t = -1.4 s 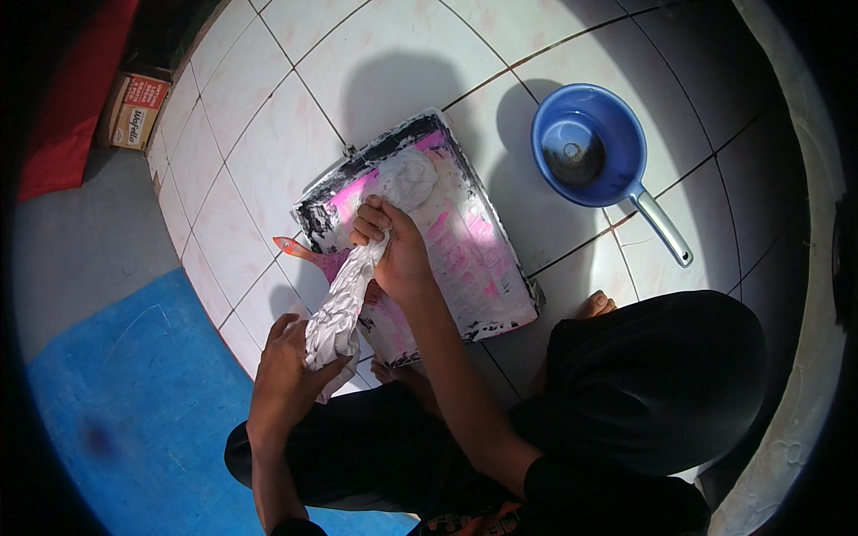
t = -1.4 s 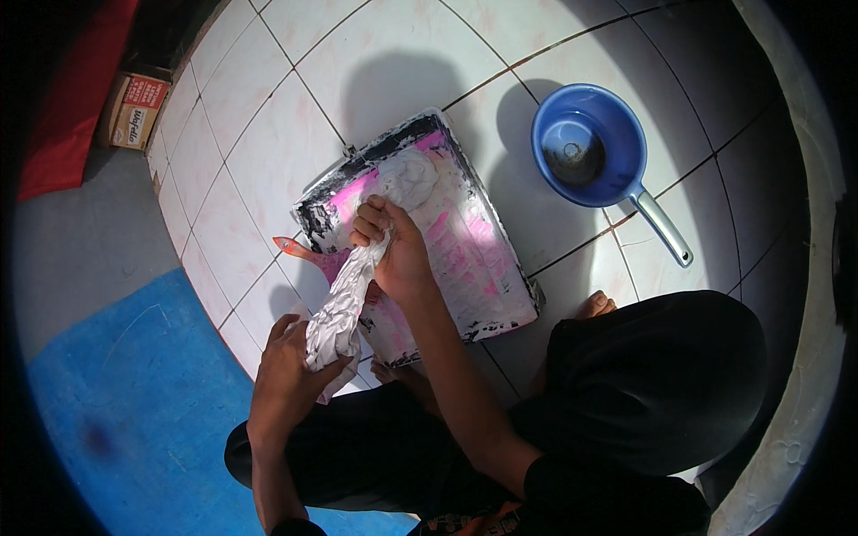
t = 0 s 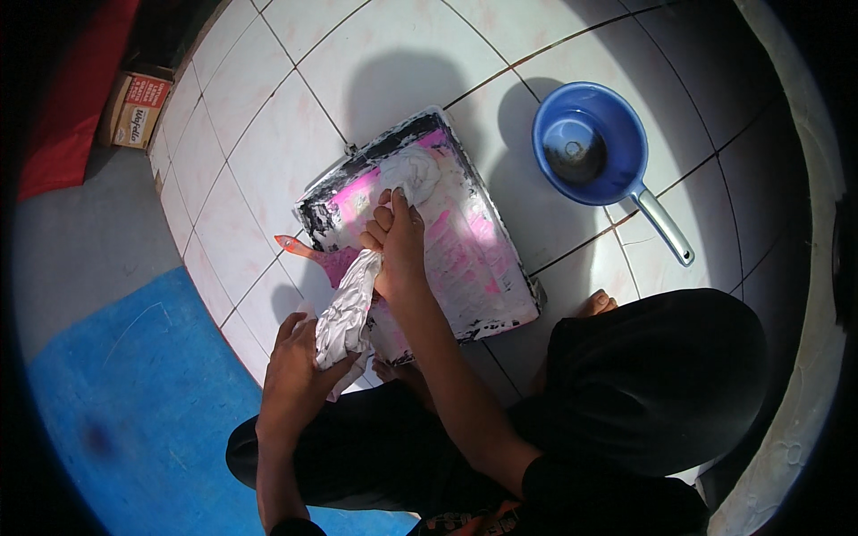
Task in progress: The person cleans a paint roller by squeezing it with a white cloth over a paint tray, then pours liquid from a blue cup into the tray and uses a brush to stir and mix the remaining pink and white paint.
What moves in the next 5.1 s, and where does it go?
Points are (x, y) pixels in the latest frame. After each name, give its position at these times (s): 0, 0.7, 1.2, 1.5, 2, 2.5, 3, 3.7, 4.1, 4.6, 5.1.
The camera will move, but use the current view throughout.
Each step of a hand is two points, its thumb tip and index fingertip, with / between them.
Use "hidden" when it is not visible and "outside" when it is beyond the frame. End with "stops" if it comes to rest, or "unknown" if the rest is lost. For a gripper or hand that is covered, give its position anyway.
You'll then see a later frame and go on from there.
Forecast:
crumpled white paint-coated plastic bag: (351, 300) (352, 302) (354, 304) (354, 304) (357, 304) (352, 296) (356, 305) (373, 310) (382, 311) (461, 314) (493, 326)
left hand: (349, 359)/(333, 326) (351, 363)/(331, 330) (352, 364)/(334, 331) (351, 369)/(330, 333) (356, 357)/(335, 323) (346, 363)/(326, 328) (360, 364)/(332, 331) (369, 368)/(341, 336) (380, 368)/(352, 335) (465, 357)/(454, 341) (493, 354)/(499, 344)
right hand: (397, 189)/(384, 202) (399, 198)/(381, 189) (392, 202)/(387, 206) (391, 203)/(393, 213) (399, 195)/(393, 212) (396, 198)/(359, 189) (379, 210)/(368, 224) (390, 199)/(383, 207) (400, 198)/(399, 207) (445, 200)/(448, 203) (456, 228)/(461, 221)

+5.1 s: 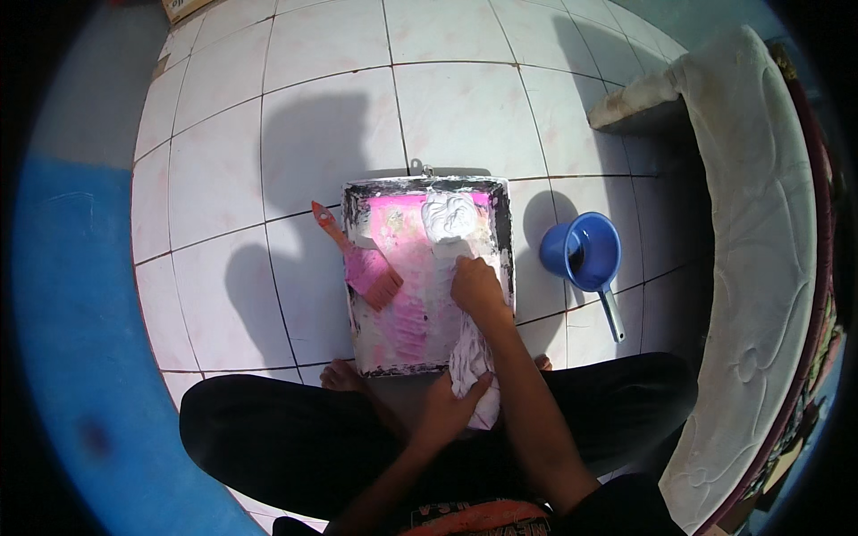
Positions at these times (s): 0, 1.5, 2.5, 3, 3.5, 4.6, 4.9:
crumpled white paint-coated plastic bag: (472, 359) (591, 108) (599, 110) stops
blue plastic cup with long handle: (585, 253) (585, 253) (585, 253) (590, 250) (570, 190) (524, 171) (517, 171)
left hand: (487, 377)/(481, 373) (491, 361)/(470, 327) (490, 372)/(474, 345) (227, 442)/(202, 381) (371, 430)/(347, 387) (383, 454)/(357, 394) (383, 454)/(355, 396)
right hand: (459, 273)/(462, 269) (608, 80)/(603, 80) (602, 177)/(626, 174) (599, 280)/(592, 300) (587, 235)/(593, 254) (547, 219)/(565, 229) (541, 218)/(564, 230)

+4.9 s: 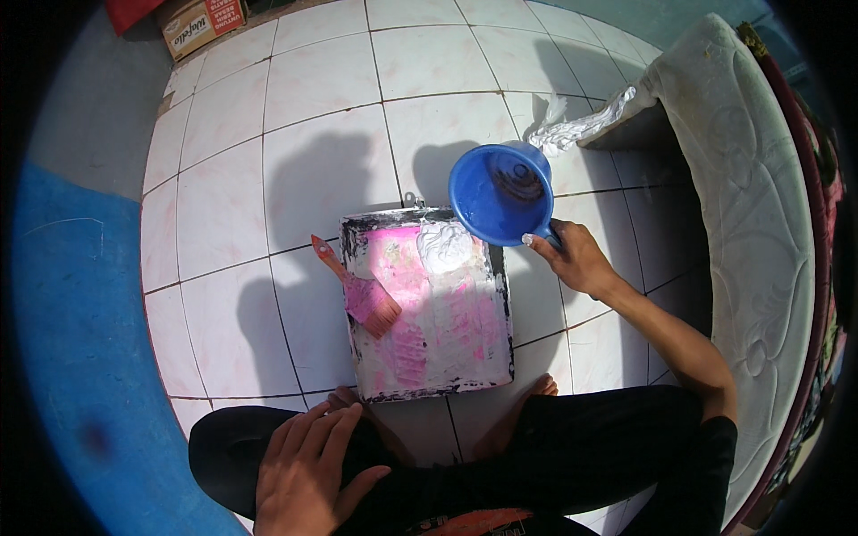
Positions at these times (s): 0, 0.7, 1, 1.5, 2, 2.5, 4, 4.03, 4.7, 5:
blue plastic cup with long handle: (501, 196) (494, 195) (492, 196) (491, 195) (492, 198) (491, 199) (576, 222) stops
pink-stained paintbrush with orange handle: (358, 291) (358, 291) (358, 291) (358, 291) (358, 291) (358, 291) (358, 291) (358, 291) (408, 268) (456, 227)
right hand: (527, 239)/(552, 249) (523, 239)/(548, 250) (521, 238)/(547, 250) (520, 239)/(544, 248) (519, 240)/(545, 253) (523, 241)/(541, 248) (347, 256)/(366, 227) (339, 262)/(358, 234) (424, 257)/(432, 252) (475, 225)/(471, 215)

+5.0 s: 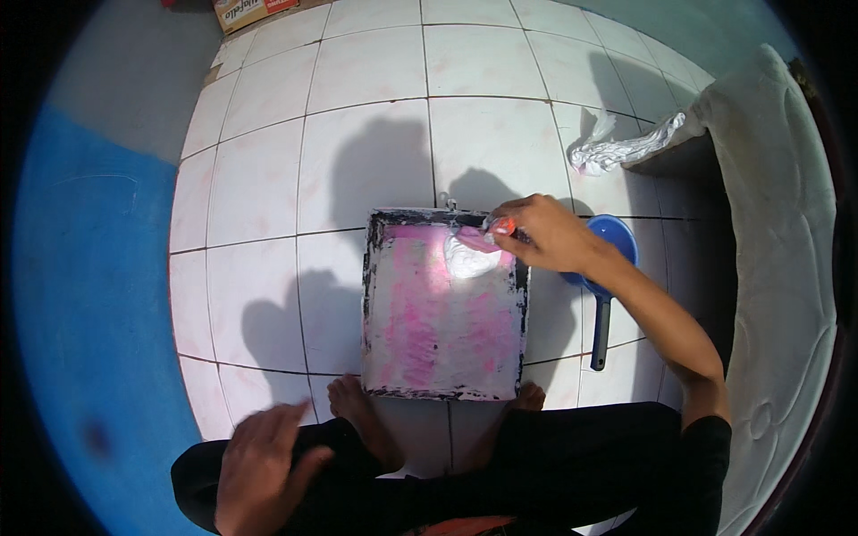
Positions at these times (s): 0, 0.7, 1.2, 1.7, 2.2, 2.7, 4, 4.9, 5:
pink-stained paintbrush with orange handle: (483, 237) (490, 231) (480, 232) (480, 236) (482, 239) (469, 250) (458, 252) (471, 272) (456, 265)
left hand: (325, 461)/(296, 408) (334, 486)/(311, 425) (335, 489)/(310, 428) stops
right hand: (503, 237)/(501, 226) (509, 239)/(506, 224) (499, 236)/(499, 225) (501, 236)/(501, 228) (501, 247)/(501, 235) (484, 242)/(489, 240) (469, 264)/(466, 252) (490, 276)/(487, 269) (473, 270)/(465, 262)

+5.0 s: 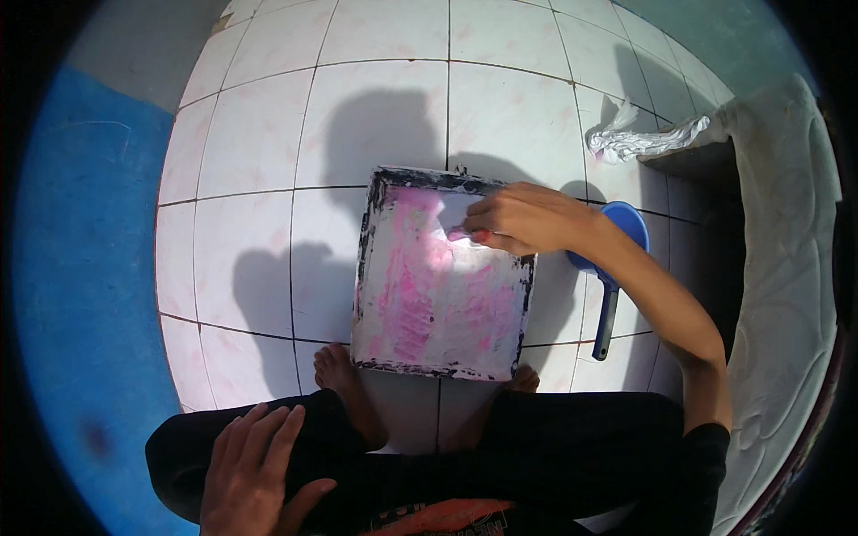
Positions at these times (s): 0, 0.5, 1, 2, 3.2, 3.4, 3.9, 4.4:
pink-stained paintbrush with orange handle: (465, 233) (457, 224) (467, 201) (475, 192) (457, 219) (468, 218) (429, 203) (442, 248)
right hand: (483, 240)/(473, 231) (475, 233)/(466, 220) (478, 201)/(486, 195) (490, 198)/(493, 192) (474, 246)/(470, 235) (495, 225)/(490, 212) (428, 206)/(427, 200) (470, 273)/(461, 264)

